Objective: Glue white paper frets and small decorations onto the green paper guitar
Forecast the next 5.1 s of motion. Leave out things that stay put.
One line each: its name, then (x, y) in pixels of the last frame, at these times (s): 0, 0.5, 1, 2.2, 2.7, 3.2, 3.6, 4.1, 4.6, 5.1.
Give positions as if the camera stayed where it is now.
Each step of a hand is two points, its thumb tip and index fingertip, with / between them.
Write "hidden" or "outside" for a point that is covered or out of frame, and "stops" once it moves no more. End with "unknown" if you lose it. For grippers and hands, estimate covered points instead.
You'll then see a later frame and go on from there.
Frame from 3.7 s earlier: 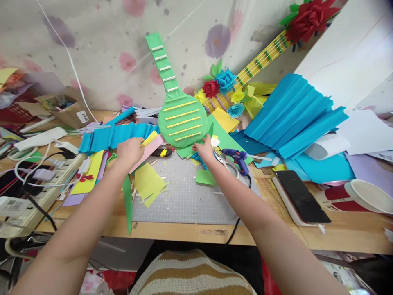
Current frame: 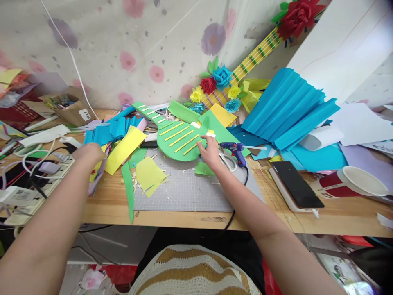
green paper guitar: (175, 138) (173, 130) stops
creased purple paper sheet: hidden (92, 176) (88, 144) (190, 133) (193, 126) (189, 128) (190, 137) stops
right hand: (199, 142)/(200, 137) (198, 143)/(199, 139) (195, 139)/(195, 137) (191, 148)/(190, 136) (197, 144)/(195, 136) (191, 147)/(198, 146) (193, 150)/(199, 143) (188, 157)/(187, 157) (186, 157)/(182, 156) (188, 156)/(186, 155)

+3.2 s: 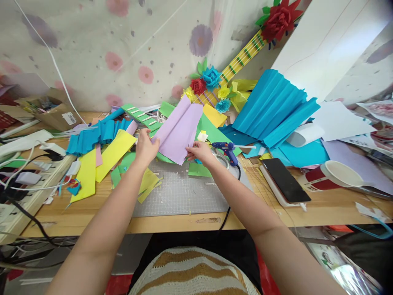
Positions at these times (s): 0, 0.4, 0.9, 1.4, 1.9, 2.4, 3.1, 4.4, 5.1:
creased purple paper sheet: (179, 131) (181, 140) (181, 140) (181, 140) (181, 141) (182, 140) (182, 140) (188, 144) (187, 145)
left hand: (158, 140)/(153, 133) (174, 153)/(177, 148) (175, 158)/(177, 147) (174, 159)/(168, 143) (173, 160)/(175, 167) (176, 158)/(176, 164) (179, 161)/(178, 165) (178, 158)/(177, 166) (176, 156)/(175, 164)
right hand: (184, 149)/(190, 147) (186, 152)/(191, 145) (181, 159)/(179, 159) (179, 159)/(175, 159) (181, 158)/(178, 158) (179, 162)/(176, 160) stops

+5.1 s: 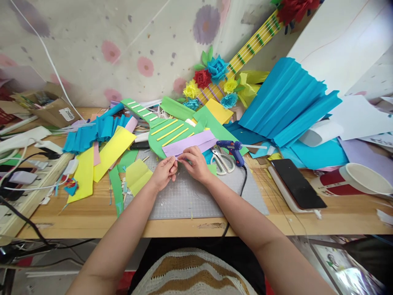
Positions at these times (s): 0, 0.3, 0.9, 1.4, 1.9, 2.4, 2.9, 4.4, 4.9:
creased purple paper sheet: (190, 143) (189, 143) (189, 143) (188, 144) (189, 144) (190, 144) (122, 137) (121, 137) (114, 141)
large pleated blue paper: (289, 103) (289, 103) (289, 103) (289, 103) (289, 103) (289, 103) (289, 103) (286, 104) (307, 96)
right hand: (179, 159)/(178, 160) (179, 160)/(177, 161) (180, 160)/(177, 159) (183, 161)/(179, 163) (186, 162)/(180, 164) (190, 163)/(181, 164) (186, 157)/(184, 159) (247, 142)/(244, 142) (272, 117)/(269, 115)

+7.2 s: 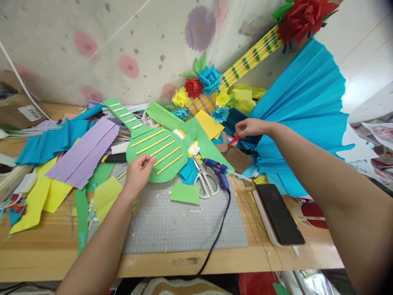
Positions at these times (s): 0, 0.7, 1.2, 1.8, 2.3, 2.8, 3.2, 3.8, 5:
red paper strip: (233, 141) (180, 167) (175, 175) (175, 173) (171, 179) (172, 178) (172, 179) (173, 177) (173, 184)
left hand: (155, 158)/(151, 166) (167, 164)/(181, 179) (166, 177)/(163, 181) (156, 178)/(158, 174) (166, 187)/(165, 163) (166, 184)/(162, 162) (167, 187)/(155, 158) (166, 185)/(151, 158) (168, 180)/(165, 177)
right hand: (240, 136)/(241, 136) (186, 174)/(189, 168) (180, 187)/(172, 171) (172, 180)/(175, 178) (164, 188)/(170, 186) (165, 186)/(172, 185) (164, 187)/(165, 182) (165, 187)/(168, 182) (164, 188)/(168, 186)

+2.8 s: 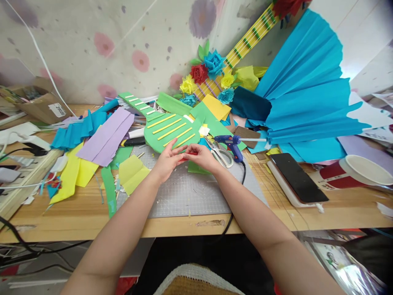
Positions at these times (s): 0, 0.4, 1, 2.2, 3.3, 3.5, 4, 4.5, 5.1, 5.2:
red paper strip: (185, 157) (186, 157) (187, 155) (188, 160) (202, 163) stops
blue hot glue gun: (230, 143) (230, 143) (230, 143) (230, 143) (230, 143) (230, 143) (237, 139) (221, 149) (217, 154) (217, 154)
tiny white paper piece: hidden hidden hidden hidden (177, 145) (179, 149) (189, 154) stops
left hand: (183, 153)/(176, 138) (184, 155)/(170, 135) (183, 154)/(166, 135) (185, 148)/(181, 149) (177, 143)/(177, 144) (180, 146)/(179, 146) (190, 154)/(187, 153) (188, 152)/(189, 153) (189, 156)/(191, 157) (189, 156)/(191, 157)
right hand: (182, 155)/(188, 156) (182, 157)/(181, 154) (182, 154)/(185, 152) (183, 154)/(185, 154) (231, 156)/(244, 159) (228, 150)/(234, 150) (232, 144)/(230, 148) (218, 154)/(220, 160) (213, 159)/(212, 157) (212, 159)/(211, 156)

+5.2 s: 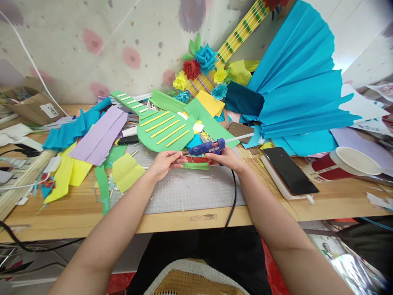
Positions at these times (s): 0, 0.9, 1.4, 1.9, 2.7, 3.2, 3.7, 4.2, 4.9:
red paper strip: (196, 161) (196, 161) (196, 161) (196, 161) (194, 164) (184, 164) (208, 158) (197, 161) (198, 161)
blue hot glue gun: (209, 150) (209, 149) (236, 136) (234, 142) stops
tiny white paper piece: (184, 153) (184, 155) (181, 151) (171, 144) (174, 145) (178, 149) (180, 151) (183, 154) (184, 154)
left hand: (182, 153)/(184, 154) (182, 156)/(185, 157) (178, 151)/(182, 151) (168, 143)/(171, 143) (173, 146)/(176, 145) (178, 148)/(177, 150) (180, 150)/(180, 151) (183, 154)/(183, 155) (183, 154)/(184, 156)
right hand: (204, 155)/(204, 153) (205, 154)/(207, 154) (229, 141)/(234, 145) (231, 152)/(240, 146) (187, 161)/(187, 160) (183, 165)/(189, 162) (196, 148)/(195, 147) (187, 153)/(190, 152) (185, 154)/(190, 152)

